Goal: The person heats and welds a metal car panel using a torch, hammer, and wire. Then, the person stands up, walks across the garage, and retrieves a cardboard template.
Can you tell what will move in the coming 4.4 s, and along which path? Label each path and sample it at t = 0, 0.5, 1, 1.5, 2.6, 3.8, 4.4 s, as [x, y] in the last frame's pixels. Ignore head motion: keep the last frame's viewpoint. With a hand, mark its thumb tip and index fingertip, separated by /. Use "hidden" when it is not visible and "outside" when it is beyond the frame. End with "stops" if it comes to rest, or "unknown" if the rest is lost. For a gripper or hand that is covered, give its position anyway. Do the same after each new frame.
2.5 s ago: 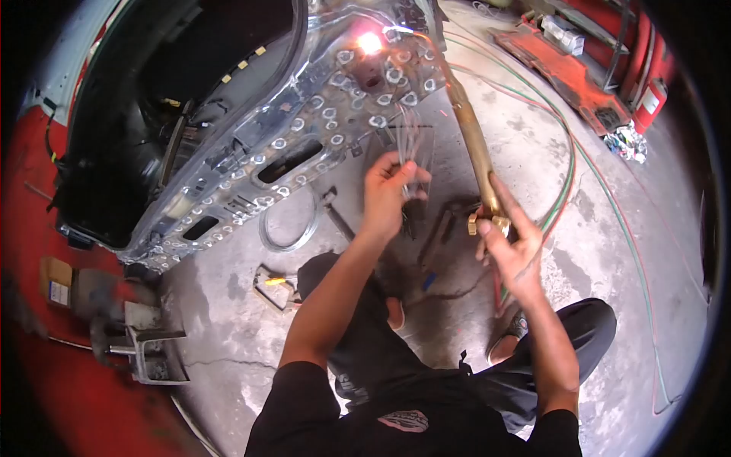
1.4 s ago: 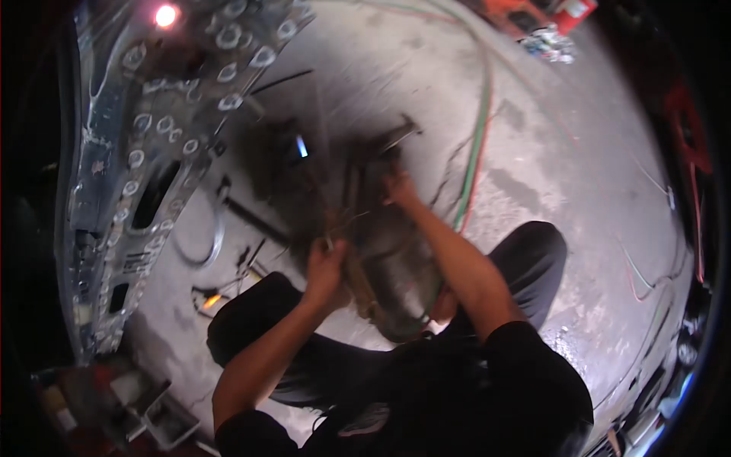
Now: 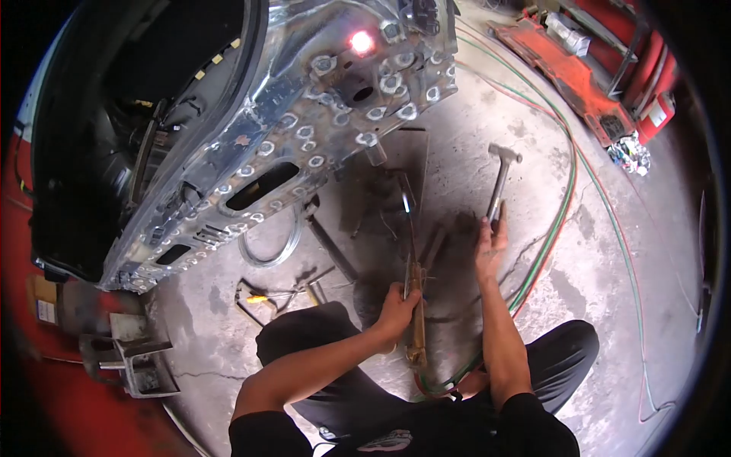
brass gas welding torch: [416, 291] [424, 294] [426, 292] [430, 292] [449, 274] [527, 259] [516, 284]
small metal body hammer: [499, 183] [409, 92] [399, 77] [395, 72] [475, 267] stops
flat steel file: [434, 246] [434, 246] [434, 246] [434, 246] hidden [421, 253] [361, 197]
left hand: [418, 291]/[413, 292] [429, 295]/[422, 294] [430, 296]/[423, 291] [433, 297]/[425, 287] [447, 258]/[444, 252] [419, 278]/[412, 268] [373, 254]/[365, 245]
right hand: [487, 219]/[503, 202] [412, 130]/[426, 105] [408, 112]/[418, 77] [413, 110]/[417, 76] [453, 330]/[454, 307] [530, 298]/[532, 277] [509, 319]/[509, 305]

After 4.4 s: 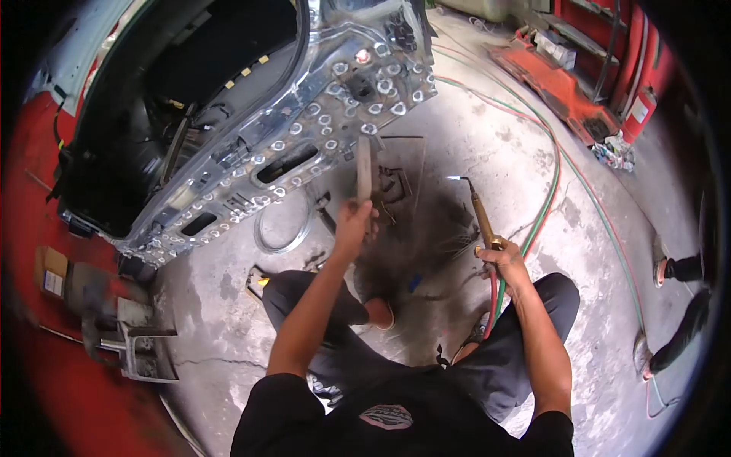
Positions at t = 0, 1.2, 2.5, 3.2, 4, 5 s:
brass gas welding torch: [484, 223] [498, 214] [498, 204] [496, 200] [498, 205] [502, 199]
flat steel file: [364, 174] [372, 110] [376, 95] [344, 100] [369, 59] [392, 106]
left hand: [370, 201]/[365, 199] [381, 136]/[369, 114] [388, 129]/[370, 111] [364, 136]/[343, 118] [389, 105]/[366, 87] [393, 139]/[383, 118]
right hand: [482, 251]/[483, 245] [496, 253]/[498, 236] [497, 241]/[498, 220] [498, 240]/[499, 219] [501, 247]/[500, 222] [505, 244]/[506, 217]

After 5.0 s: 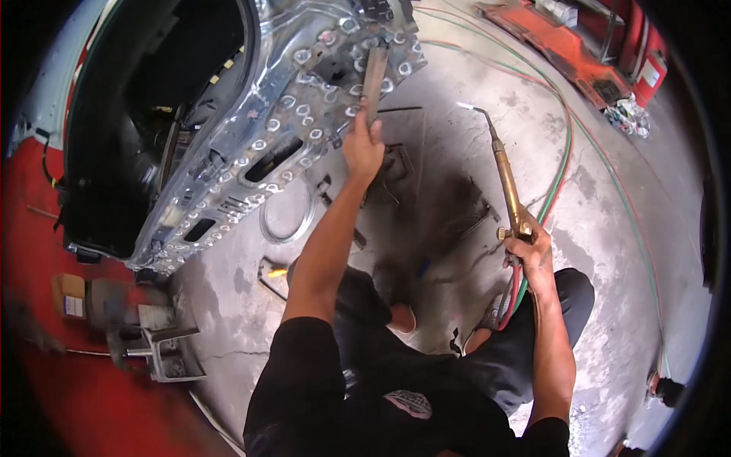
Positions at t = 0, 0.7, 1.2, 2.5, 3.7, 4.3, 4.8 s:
brass gas welding torch: [507, 189] [494, 175] [484, 180] [513, 190] [498, 184] [512, 196] [510, 195]
flat steel file: [372, 87] [349, 127] [317, 118] [430, 204] [418, 219] stops
small bundle of filler wire: [466, 211] [466, 211] [466, 211] [466, 211] [409, 229] [363, 234] [392, 234]
left hand: [378, 124]/[364, 102] [334, 161]/[336, 138] [333, 153]/[318, 139] [428, 240]/[430, 219] [398, 205]/[397, 209] [320, 202]/[335, 204] [375, 211]/[371, 206]
right hand: [511, 242]/[512, 207] [504, 231]/[503, 199] [492, 234]/[494, 201] [517, 244]/[519, 221] [504, 235]/[501, 219] [515, 242]/[512, 232] [514, 246]/[512, 231]

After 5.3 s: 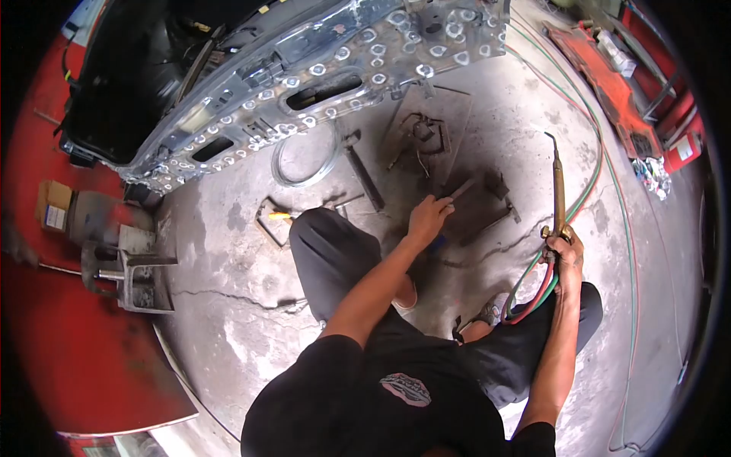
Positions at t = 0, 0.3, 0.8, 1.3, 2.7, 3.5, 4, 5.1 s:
brass gas welding torch: [560, 197] [559, 193] [559, 196] [558, 195] [556, 196] [540, 197] [552, 189] [501, 181]
small bundle of filler wire: [440, 197] [452, 175] [436, 154] [439, 188] [350, 71] [347, 63] [352, 73] [374, 131]
left hand: [448, 206]/[449, 200] [448, 194]/[445, 189] [415, 159]/[404, 144] [407, 173]/[415, 169] [363, 93]/[355, 79] [358, 84]/[354, 81] [357, 90]/[362, 82] [367, 144]/[370, 132]
right hand: [554, 240]/[551, 231] [554, 238]/[551, 228] [556, 240]/[552, 232] [554, 240]/[549, 230] [553, 244]/[550, 235] [543, 239]/[539, 232] [551, 236]/[550, 227] [505, 260]/[522, 207]

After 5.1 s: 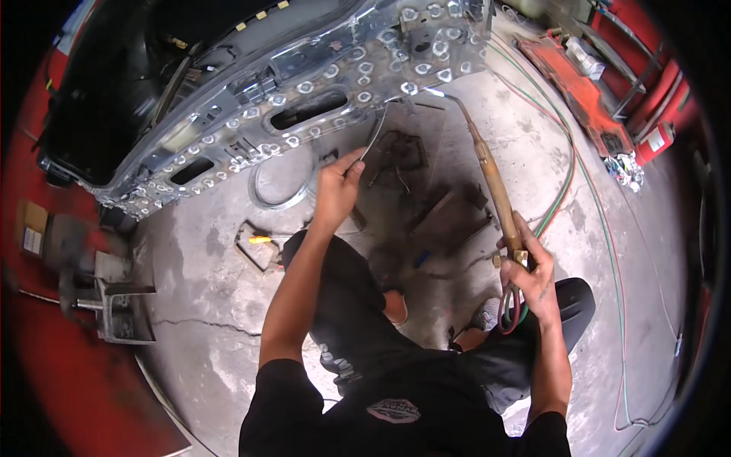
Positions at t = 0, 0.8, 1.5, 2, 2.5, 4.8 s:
brass gas welding torch: [496, 192] [488, 175] [477, 174] [457, 137] [438, 110] [436, 101]
small bundle of filler wire: [369, 149] [360, 147] [359, 147] [347, 128] [359, 122] hidden
left hand: [361, 162]/[363, 150] [359, 152]/[361, 144] [357, 153]/[358, 145] [347, 131]/[349, 123] [356, 127]/[357, 120] unknown
right hand: [505, 265]/[516, 214] [503, 253]/[512, 200] [492, 250]/[500, 197] [487, 210]/[488, 163] [466, 167]/[466, 129] [464, 138]/[470, 114]

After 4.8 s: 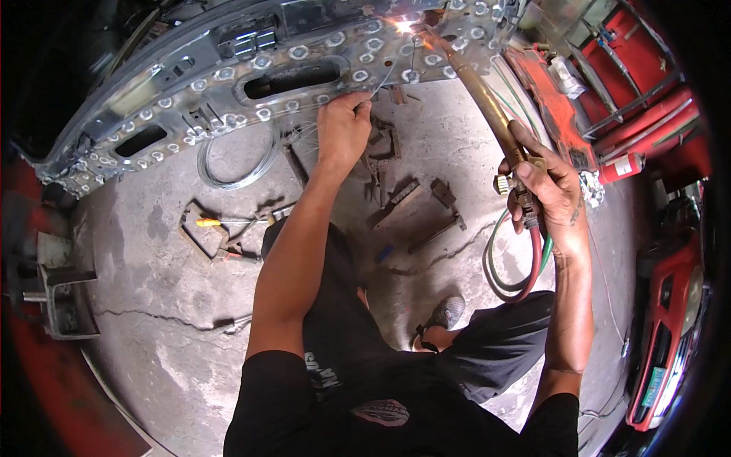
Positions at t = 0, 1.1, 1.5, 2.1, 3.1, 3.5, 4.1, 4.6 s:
right hand: [521, 166]/[513, 134] [511, 181]/[512, 131] [509, 189]/[512, 134] [510, 188]/[511, 133] [523, 163]/[512, 133] unknown

